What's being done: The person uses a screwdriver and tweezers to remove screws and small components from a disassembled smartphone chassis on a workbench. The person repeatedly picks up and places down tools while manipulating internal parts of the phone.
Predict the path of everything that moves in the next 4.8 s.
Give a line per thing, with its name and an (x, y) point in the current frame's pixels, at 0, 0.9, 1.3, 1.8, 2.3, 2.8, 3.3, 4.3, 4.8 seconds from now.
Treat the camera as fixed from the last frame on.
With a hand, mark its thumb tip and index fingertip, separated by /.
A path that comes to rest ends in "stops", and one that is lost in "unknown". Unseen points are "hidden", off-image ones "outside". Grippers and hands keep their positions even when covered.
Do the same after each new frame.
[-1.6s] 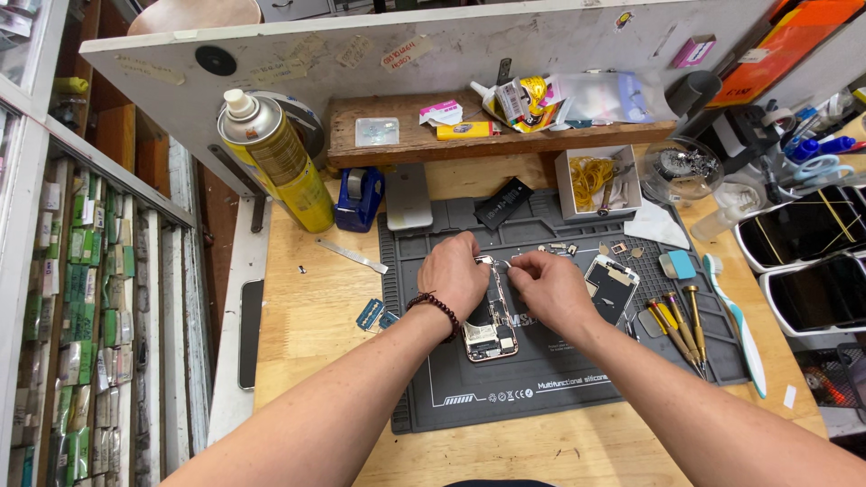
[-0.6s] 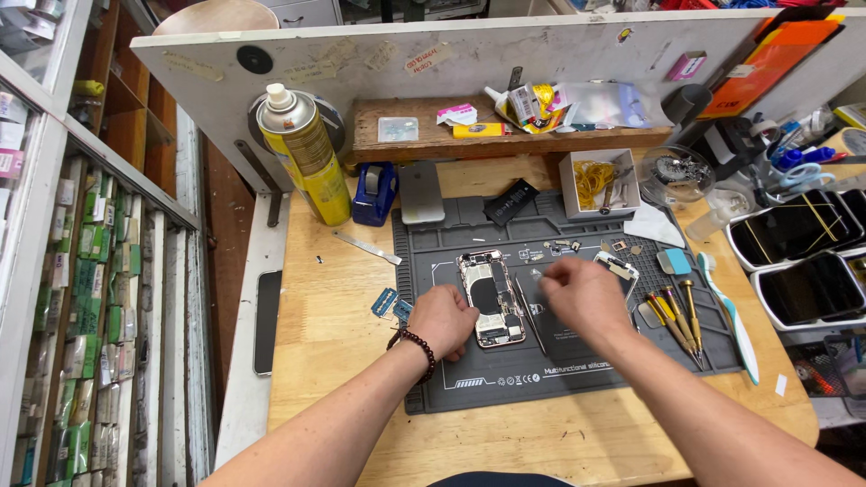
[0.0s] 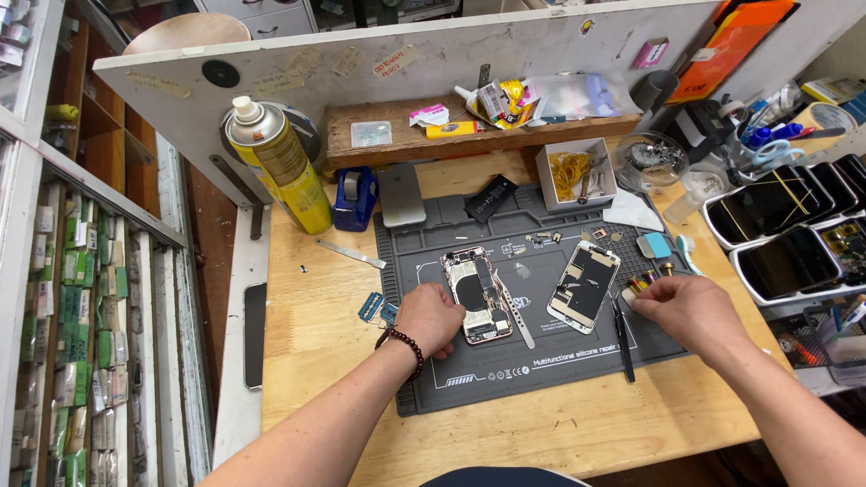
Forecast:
precision screwdriver with copper-red cap: (641, 294) (640, 266) (511, 216) (501, 222) (655, 263) (623, 278) stops
brass precision screwdriver with dark cap: (652, 280) (652, 280) (652, 280) (652, 280) (652, 280) (663, 282) (703, 257) (694, 258) (669, 221)
brass precision screwdriver with gold cap: (668, 271) (668, 271) (668, 271) (668, 271) (668, 271) (668, 271) (691, 263) (673, 282) (654, 272)
right hand: (637, 305)/(645, 305) (638, 264)/(645, 257) (508, 221)/(514, 203) (499, 226)/(504, 201) (642, 277)/(653, 220) (662, 280)/(673, 279) (688, 264)/(701, 269) (678, 250)/(672, 265) (642, 228)/(652, 218)

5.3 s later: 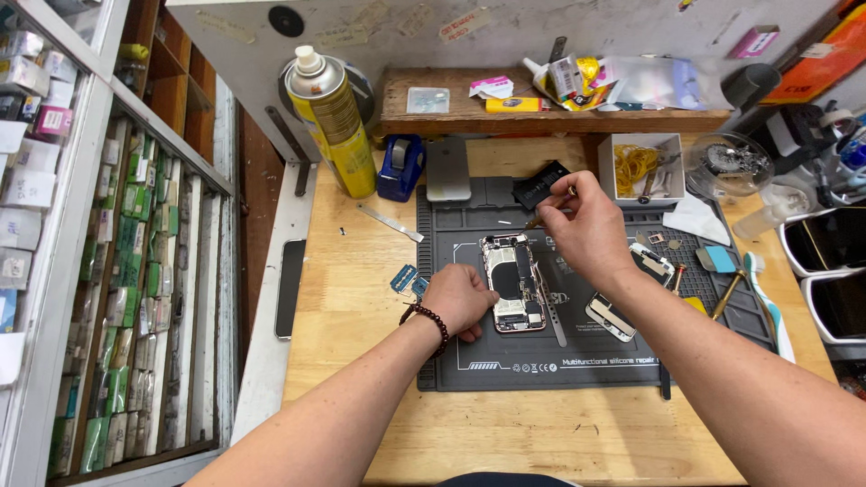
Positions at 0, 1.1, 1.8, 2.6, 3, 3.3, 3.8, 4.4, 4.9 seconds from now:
brass precision screwdriver with dark cap: (547, 212) (526, 204) (506, 214) (503, 219) (513, 217) (520, 212) (531, 209) (528, 210) (507, 213)
right hand: (543, 208)/(556, 193) (531, 207)/(537, 190) (518, 221)/(511, 202) (522, 214)/(516, 203) (531, 220)/(519, 209) (540, 217)/(528, 202) (539, 218)/(534, 201) (540, 219)/(534, 200) (512, 207)/(527, 205)

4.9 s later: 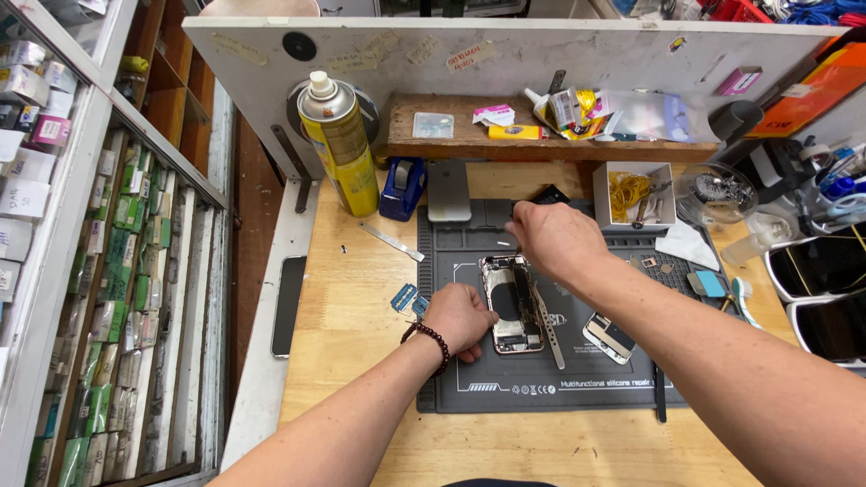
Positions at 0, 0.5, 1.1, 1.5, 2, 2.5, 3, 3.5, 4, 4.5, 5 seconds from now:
brass precision screwdriver with dark cap: (521, 241) (514, 231) (526, 226) (507, 233) (517, 234) (543, 216) (520, 250) (518, 246) (521, 248) (527, 248) (529, 253)
right hand: (513, 229)/(527, 228) (514, 227)/(513, 223) (515, 229)/(519, 226) (507, 241)/(499, 232) (524, 228)/(511, 219) (543, 221)/(539, 204) (522, 268)/(521, 251) (522, 264)/(522, 256) (522, 259)/(526, 253) (524, 259)/(528, 255) (526, 263)/(530, 261)

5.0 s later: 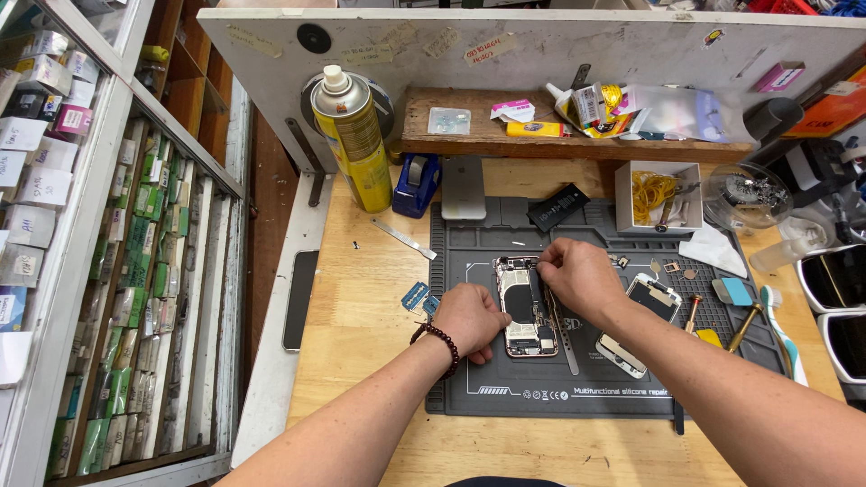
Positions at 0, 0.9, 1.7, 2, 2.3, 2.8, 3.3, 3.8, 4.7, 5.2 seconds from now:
precision screwdriver with copper-red cap: (691, 315) (691, 315) (691, 315) (720, 328) (762, 256) (572, 239) (562, 233) (552, 236) (537, 244) (539, 246)
brass precision screwdriver with dark cap: (545, 261) (728, 280) (807, 366) (765, 352) (765, 352) (765, 352) (765, 352) (765, 352) (765, 352) hidden
left hand: (510, 319)/(495, 325) (512, 314)/(501, 311) (571, 341)/(554, 346) (571, 346)/(554, 349) (537, 331)/(522, 334) (506, 310)/(494, 310) stops
right hand: (541, 265)/(545, 262) (705, 264)/(708, 245) (752, 330)/(765, 325) (697, 316)/(703, 327) (722, 253)/(742, 241) (563, 231)/(576, 212) (557, 230)/(568, 211) (548, 232)/(553, 213) (521, 242)/(547, 238) (543, 241)/(531, 222)

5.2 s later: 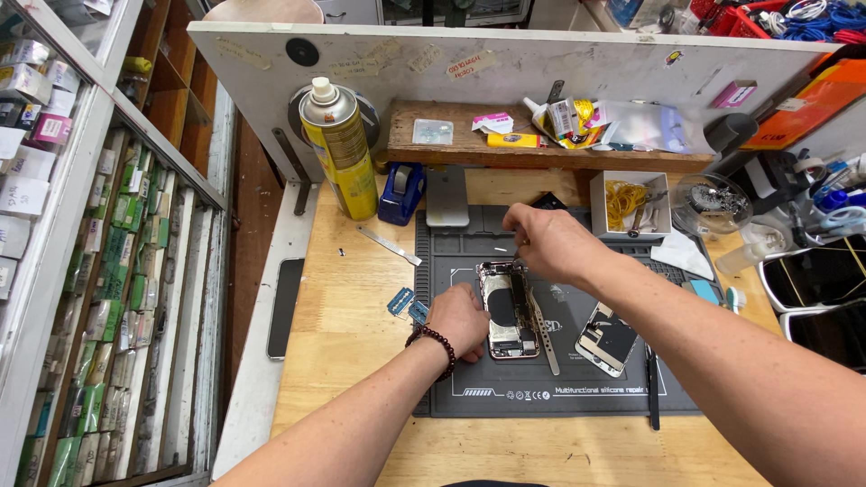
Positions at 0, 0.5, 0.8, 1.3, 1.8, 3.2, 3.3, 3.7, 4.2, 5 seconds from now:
precision screwdriver with copper-red cap: (518, 246) (517, 248) (515, 250) (516, 247) (518, 246) (552, 240) (550, 238) (543, 241) (514, 246) (520, 248)
right hand: (523, 245)/(512, 227) (516, 239)/(517, 234) (508, 246)/(513, 238) (522, 242)/(510, 229) (523, 245)/(511, 228) (547, 237)/(547, 227) (546, 239)/(547, 228) (538, 241)/(538, 230) (513, 233)/(507, 230) (525, 243)/(508, 231)

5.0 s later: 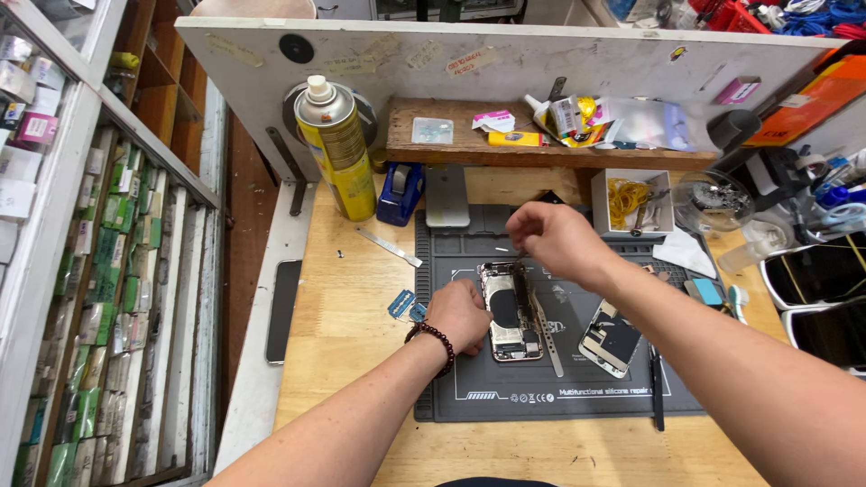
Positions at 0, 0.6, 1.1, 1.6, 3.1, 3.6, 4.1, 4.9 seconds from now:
precision screwdriver with copper-red cap: (522, 249) (545, 238) (525, 261) (526, 255) (541, 240) (524, 246) (519, 247) (511, 242)
right hand: (527, 244)/(511, 232) (556, 217)/(552, 208) (524, 270)/(523, 261) (524, 263)/(531, 261) (535, 234)/(542, 226) (521, 241)/(519, 223) (516, 235)/(512, 225) (517, 234)/(500, 228)

